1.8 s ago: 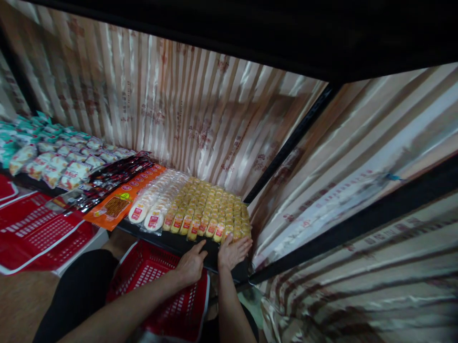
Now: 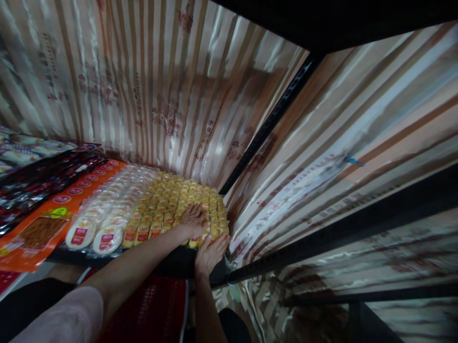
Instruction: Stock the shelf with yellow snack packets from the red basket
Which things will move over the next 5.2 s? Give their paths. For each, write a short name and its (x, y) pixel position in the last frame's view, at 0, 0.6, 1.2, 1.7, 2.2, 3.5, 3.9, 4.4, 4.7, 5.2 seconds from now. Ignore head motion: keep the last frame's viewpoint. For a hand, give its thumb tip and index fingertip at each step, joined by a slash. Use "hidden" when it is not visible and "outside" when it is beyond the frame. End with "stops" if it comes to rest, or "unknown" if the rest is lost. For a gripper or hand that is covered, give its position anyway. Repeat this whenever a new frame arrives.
left hand: (210, 222)/(208, 212) (215, 213)/(210, 204) (220, 211)/(218, 202) (220, 208)/(217, 198) (220, 205)/(215, 195) (216, 200)/(210, 192) (209, 226)/(214, 216) (166, 276)/(176, 271) (161, 278)/(173, 271) (164, 267)/(172, 262)
right hand: (212, 237)/(226, 234) (212, 238)/(225, 235) (212, 240)/(225, 235) (212, 240)/(226, 235) (211, 240)/(225, 235) (210, 240)/(225, 234) (212, 239)/(226, 233) (214, 241)/(226, 235) (212, 246)/(223, 235) (190, 201)/(195, 193)

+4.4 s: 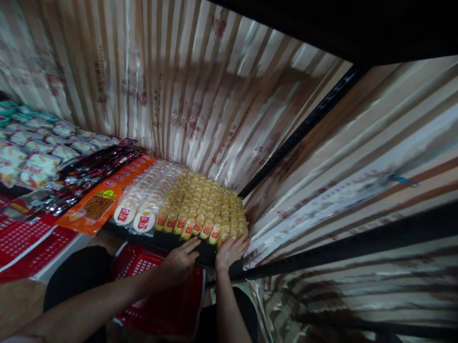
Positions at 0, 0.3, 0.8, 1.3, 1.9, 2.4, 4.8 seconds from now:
left hand: (191, 260)/(199, 258) (187, 261)/(196, 257) (189, 252)/(195, 250) (186, 247)/(194, 243) (189, 248)/(196, 247) (188, 247)/(196, 247) unknown
right hand: (235, 238)/(246, 235) (234, 241)/(244, 233) (215, 198)/(219, 192) (194, 191)/(199, 184) (193, 195)/(197, 188) (182, 190)/(186, 181) (179, 183)/(183, 178)

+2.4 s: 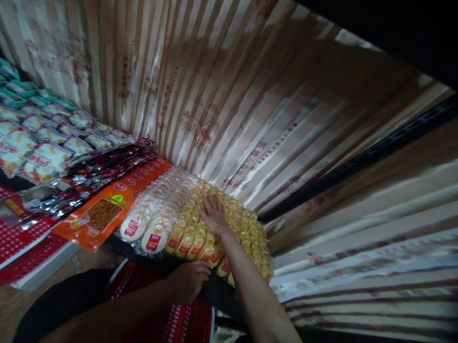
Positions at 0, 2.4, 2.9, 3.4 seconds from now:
right hand: (199, 207)/(204, 196) (195, 198)/(199, 191) (196, 190)/(201, 184) (201, 187)/(205, 182)

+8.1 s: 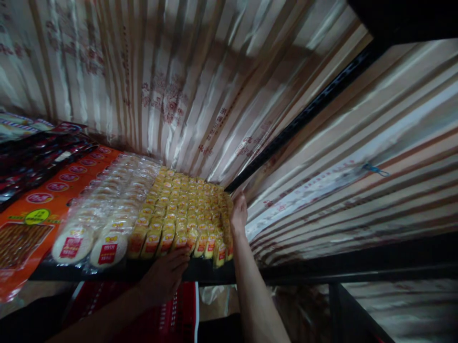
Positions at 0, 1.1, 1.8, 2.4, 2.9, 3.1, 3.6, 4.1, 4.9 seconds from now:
left hand: (180, 270)/(193, 265) (180, 277)/(191, 272) (180, 276)/(191, 273) (181, 278)/(192, 272) (182, 274)/(192, 269) (183, 284)/(195, 278) (202, 225)/(204, 212) (209, 213)/(204, 200) (212, 211)/(206, 198)
right hand: (242, 199)/(242, 194) (218, 257)/(228, 248) (226, 245)/(240, 236) (227, 239)/(241, 234) (228, 237)/(241, 235) (229, 238)/(242, 235) (229, 242)/(240, 236) stops

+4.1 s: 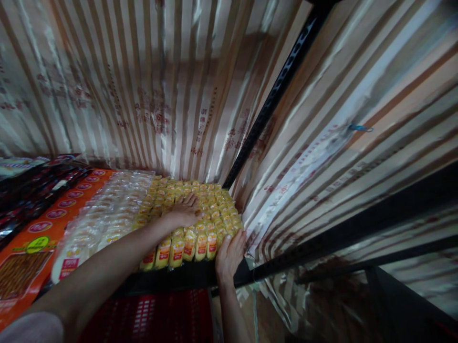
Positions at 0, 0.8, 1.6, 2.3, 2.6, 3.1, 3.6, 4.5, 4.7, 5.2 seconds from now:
left hand: (205, 212)/(201, 201) (208, 210)/(202, 199) (228, 207)/(223, 199) (232, 205)/(226, 196) (237, 204)/(229, 195) (215, 198)/(210, 189) (205, 199)/(200, 189) (185, 233)/(187, 211) (178, 289)/(190, 260) (178, 302)/(187, 277)

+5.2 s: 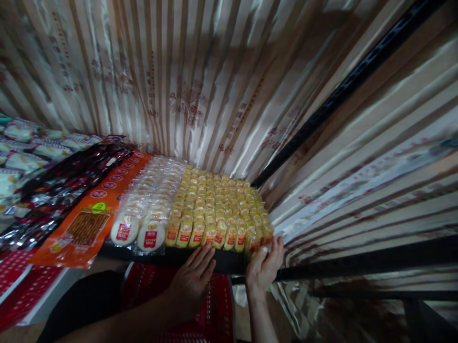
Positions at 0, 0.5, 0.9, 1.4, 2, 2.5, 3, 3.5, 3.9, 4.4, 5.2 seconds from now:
left hand: (210, 282)/(218, 263) (208, 280)/(214, 256) (202, 279)/(213, 257) (203, 276)/(213, 258) (200, 275)/(211, 258) (201, 272)/(211, 263) (202, 275)/(210, 263) (203, 272)/(211, 262) (204, 271)/(211, 263) (206, 266)/(213, 261) (202, 268)/(211, 262)
right hand: (264, 251)/(273, 237) (194, 204)/(197, 192) (189, 204)/(194, 194) (178, 201)/(185, 190) (188, 198)/(197, 189) unknown

